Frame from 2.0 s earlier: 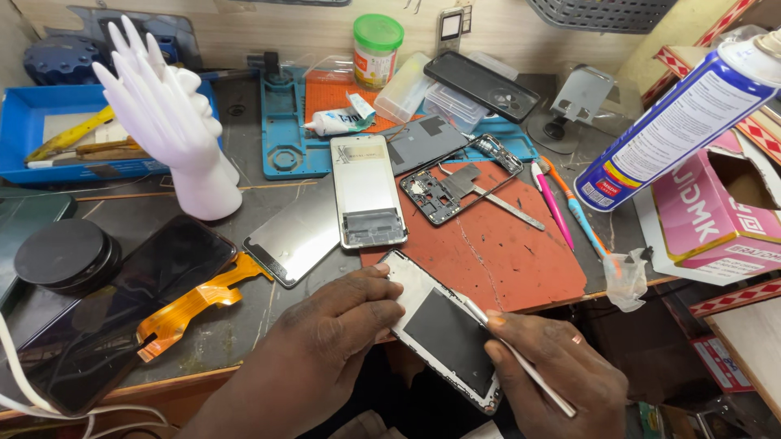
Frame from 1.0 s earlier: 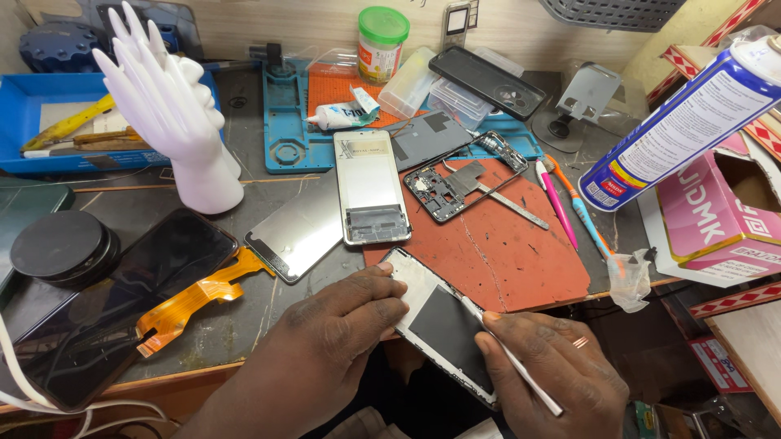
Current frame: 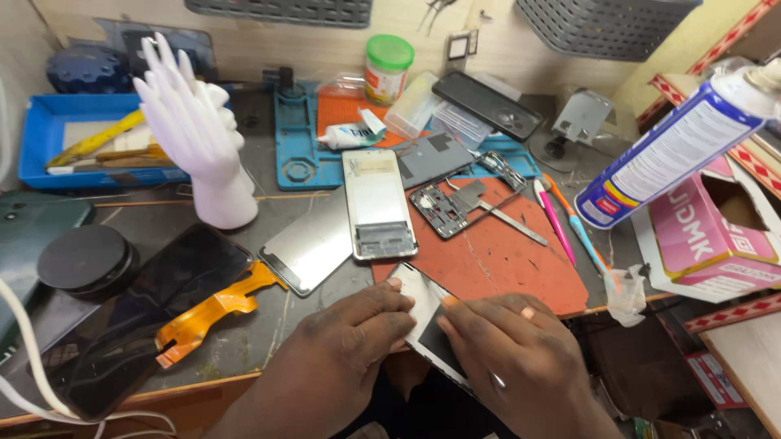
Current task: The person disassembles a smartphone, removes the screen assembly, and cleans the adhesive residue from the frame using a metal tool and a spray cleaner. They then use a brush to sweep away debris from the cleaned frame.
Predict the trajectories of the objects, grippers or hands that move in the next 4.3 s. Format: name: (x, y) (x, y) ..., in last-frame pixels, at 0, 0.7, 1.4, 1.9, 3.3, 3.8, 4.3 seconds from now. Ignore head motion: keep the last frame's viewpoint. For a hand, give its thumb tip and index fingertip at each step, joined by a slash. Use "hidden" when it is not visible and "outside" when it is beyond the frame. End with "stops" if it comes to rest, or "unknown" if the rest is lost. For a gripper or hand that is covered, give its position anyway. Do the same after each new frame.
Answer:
smartphone frame with black center panel: (437, 333) (435, 334) (435, 336) (437, 340) (455, 333) (460, 336) (453, 336)
slim silver craft knife: (473, 346) (474, 350) (473, 346) (477, 345) (581, 370) (569, 372) (499, 310)
right hand: (455, 328)/(454, 313) (448, 328)/(451, 312) (447, 322)/(447, 307) (455, 325)/(456, 309) (544, 350)/(550, 326) (538, 366)/(541, 345) (473, 310)/(475, 294)

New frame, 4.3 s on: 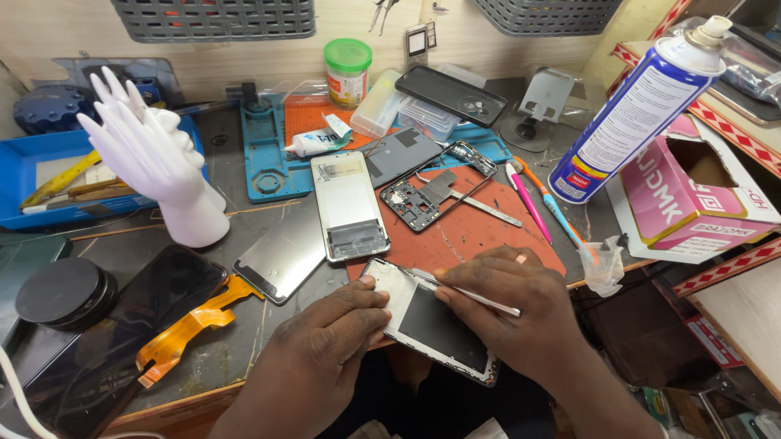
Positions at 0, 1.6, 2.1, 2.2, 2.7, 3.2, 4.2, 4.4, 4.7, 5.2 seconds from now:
slim silver craft knife: (465, 293) hidden hidden hidden hidden (510, 232) stops
yellow toothbrush: (63, 179) (63, 179) (38, 158) (33, 154) (9, 135) (71, 96) (541, 348) (551, 352) (488, 305) (461, 293)
left hand: (376, 339)/(384, 316) (366, 337)/(366, 325) unknown
right hand: (444, 296)/(444, 280) (171, 294)/(136, 276) (81, 189)/(95, 185) (79, 185)/(87, 181) (32, 120)/(19, 108) (127, 158)/(113, 121) (589, 384)/(578, 346) (586, 389)/(573, 353) (526, 339)/(520, 319) (499, 330)/(506, 318)

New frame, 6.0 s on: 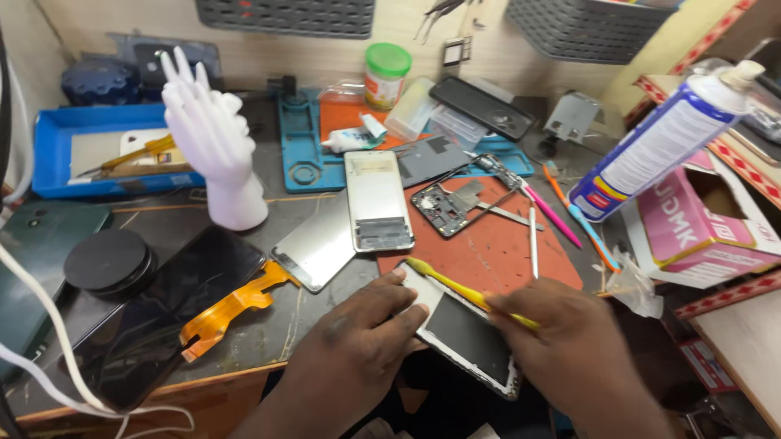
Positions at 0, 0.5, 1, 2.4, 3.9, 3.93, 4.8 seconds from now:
yellow toothbrush: (473, 296) (464, 290) (479, 302) (511, 318) (464, 281) (474, 285) (485, 304)
right hand: (511, 333)/(516, 320) (499, 324)/(502, 310) (504, 330)/(509, 314) (523, 341)/(516, 320) (492, 303)/(506, 309) (503, 307)/(515, 313) (502, 312)/(527, 328)

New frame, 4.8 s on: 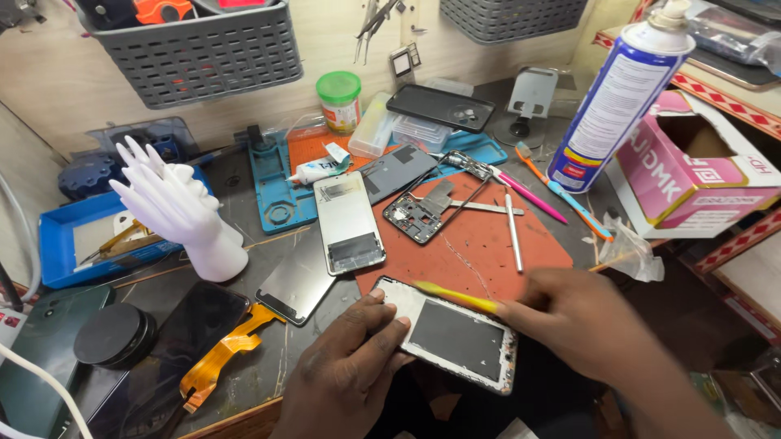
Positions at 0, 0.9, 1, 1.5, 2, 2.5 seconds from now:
smartphone frame with black center panel: (442, 334) (440, 332) (440, 330) (440, 333) (411, 320) (389, 317)
slim silver craft knife: (514, 228) (514, 228) (514, 228) (514, 228) (527, 209) (538, 208)
yellow toothbrush: (478, 304) (456, 294) (469, 250) (540, 182) (515, 196) (515, 196)
left hand: (408, 360)/(405, 325) (403, 357)/(402, 323) (403, 355)/(403, 321) (399, 356)/(399, 321) (388, 358)/(392, 339) (371, 321)/(368, 309)
right hand: (498, 309)/(529, 319) (477, 298)/(500, 299) (496, 265)/(515, 267) (508, 232)/(536, 226) (536, 222)/(542, 219) (520, 227)/(527, 211)

